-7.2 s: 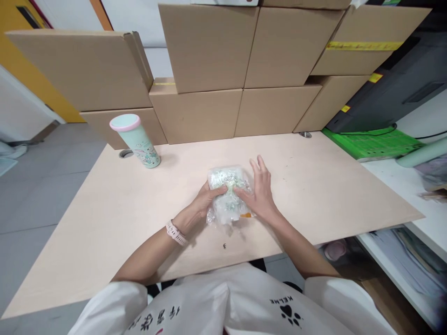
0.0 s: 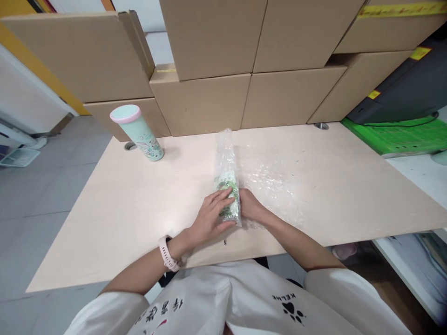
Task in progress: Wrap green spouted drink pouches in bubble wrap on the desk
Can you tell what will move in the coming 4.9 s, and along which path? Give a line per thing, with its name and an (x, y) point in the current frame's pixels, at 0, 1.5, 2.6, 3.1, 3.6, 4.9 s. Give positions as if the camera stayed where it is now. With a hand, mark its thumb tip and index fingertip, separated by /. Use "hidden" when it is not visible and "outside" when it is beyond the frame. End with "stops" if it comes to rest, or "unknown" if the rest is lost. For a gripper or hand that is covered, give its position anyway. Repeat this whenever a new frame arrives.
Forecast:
green spouted drink pouch: (230, 198) (223, 188) (214, 202) (216, 202) (220, 215) (219, 188)
clear bubble wrap sheet: (248, 184) (228, 178) (215, 187) (211, 178) (213, 195) (219, 186)
left hand: (236, 225)/(237, 199) (235, 225)/(240, 199) (212, 191)/(215, 186) (213, 193)/(216, 188) (203, 189)/(202, 173) (221, 202)/(219, 181)
right hand: (229, 204)/(222, 203) (227, 190)/(232, 201) (238, 179)/(239, 176) (224, 207)/(217, 194) (233, 222)/(228, 217) (223, 200)/(217, 182)

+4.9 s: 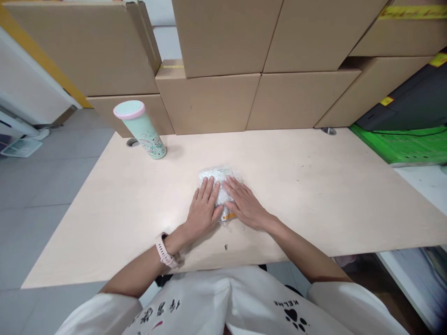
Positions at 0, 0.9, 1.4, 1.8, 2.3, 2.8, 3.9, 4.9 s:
green spouted drink pouch: (222, 191) (222, 206) (219, 198) (221, 207) (223, 211) (197, 209) (216, 207) (220, 204)
clear bubble wrap sheet: (222, 189) (229, 180) (232, 178) (246, 187) (252, 188) (254, 187) (267, 188) (267, 190)
left hand: (223, 206)/(222, 184) (210, 188)/(216, 182) (210, 201)/(210, 185) (205, 184)/(220, 189) (206, 194)/(204, 183) (186, 175)/(190, 178) (206, 194)/(201, 197) (213, 207)/(219, 195)
right hand: (225, 203)/(220, 184) (249, 189)/(250, 190) (248, 185)/(248, 186) (227, 220)/(215, 205) (237, 197)/(235, 202) (218, 230)/(207, 209) (223, 230)/(214, 198) (223, 219)/(215, 195)

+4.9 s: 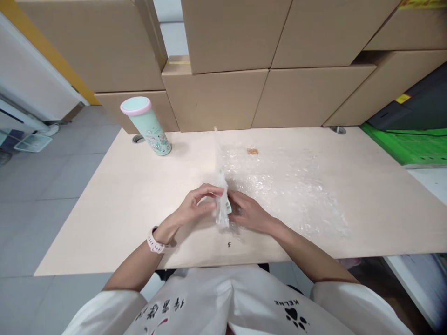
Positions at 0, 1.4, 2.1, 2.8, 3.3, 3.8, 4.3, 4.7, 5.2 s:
green spouted drink pouch: (223, 201) (236, 199) (232, 199) (230, 197) (234, 193) (246, 193) (247, 194) (245, 190) (248, 187)
clear bubble wrap sheet: (272, 188) (273, 187) (247, 185) (246, 185) (237, 179) (248, 182) (248, 182) (243, 178) (244, 177)
left hand: (217, 204)/(224, 193) (226, 202)/(226, 192) (237, 226)/(246, 207) (218, 197)/(217, 189) (232, 217)/(236, 198) (239, 228)/(248, 204) (236, 220)/(247, 203) (246, 217)/(247, 200) (240, 216)/(250, 195)
right hand: (226, 216)/(219, 193) (248, 194)/(243, 195) (242, 204)/(243, 209) (242, 200)/(245, 201) (239, 205)/(232, 204) (274, 183)/(277, 192) (268, 193)/(278, 199) (263, 183)/(261, 180) (253, 191)/(249, 181)

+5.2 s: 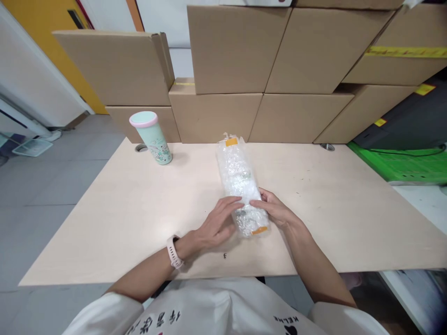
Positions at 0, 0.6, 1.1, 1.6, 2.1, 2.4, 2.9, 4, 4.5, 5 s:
green spouted drink pouch: (244, 197) (237, 211) (229, 206) (227, 206) (228, 205) (229, 205) (229, 202) (218, 198) (234, 207) (237, 210)
clear bubble wrap sheet: (241, 187) (237, 223) (229, 212) (227, 212) (228, 210) (229, 209) (229, 206) (234, 187) (248, 194) (250, 192)
left hand: (236, 226)/(246, 205) (221, 210)/(228, 192) (223, 199)/(227, 192) (234, 214)/(229, 187) (235, 211)/(230, 186) (228, 205)/(225, 186) (231, 210)/(228, 187) (207, 192)/(198, 174) (212, 184)/(221, 191) (214, 194)/(209, 182)
right hand: (249, 201)/(246, 192) (248, 224)/(243, 213) (238, 206)/(249, 176) (232, 208)/(229, 187) (231, 206)/(226, 189) (237, 197)/(242, 195) (239, 200)/(238, 185) (266, 192)/(256, 184) (227, 220)/(217, 211) (244, 198)/(241, 198)

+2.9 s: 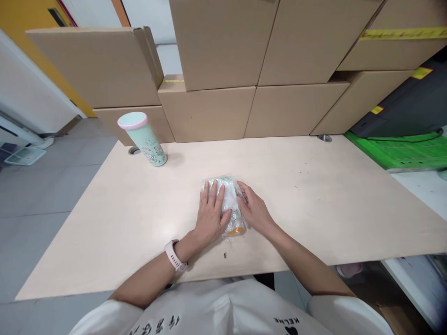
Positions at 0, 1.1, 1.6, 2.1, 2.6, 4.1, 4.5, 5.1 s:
green spouted drink pouch: (227, 201) (216, 198) (231, 206) (235, 209) (233, 204) (218, 207) (224, 202) (224, 206)
clear bubble wrap sheet: (227, 205) (231, 185) (245, 192) (248, 190) (255, 188) (266, 203) (262, 195) (264, 194)
left hand: (229, 209)/(225, 186) (204, 193)/(194, 175) (208, 184)/(219, 190) (212, 194)/(206, 181) (208, 188)/(204, 176) (203, 192)/(212, 195) (234, 235)/(241, 213) unknown
right hand: (238, 199)/(236, 183) (264, 189)/(253, 181) (225, 220)/(214, 211) (242, 196)/(239, 196) (246, 191)/(242, 187) (220, 219)/(214, 202) (243, 202)/(241, 206) (244, 207)/(236, 207)

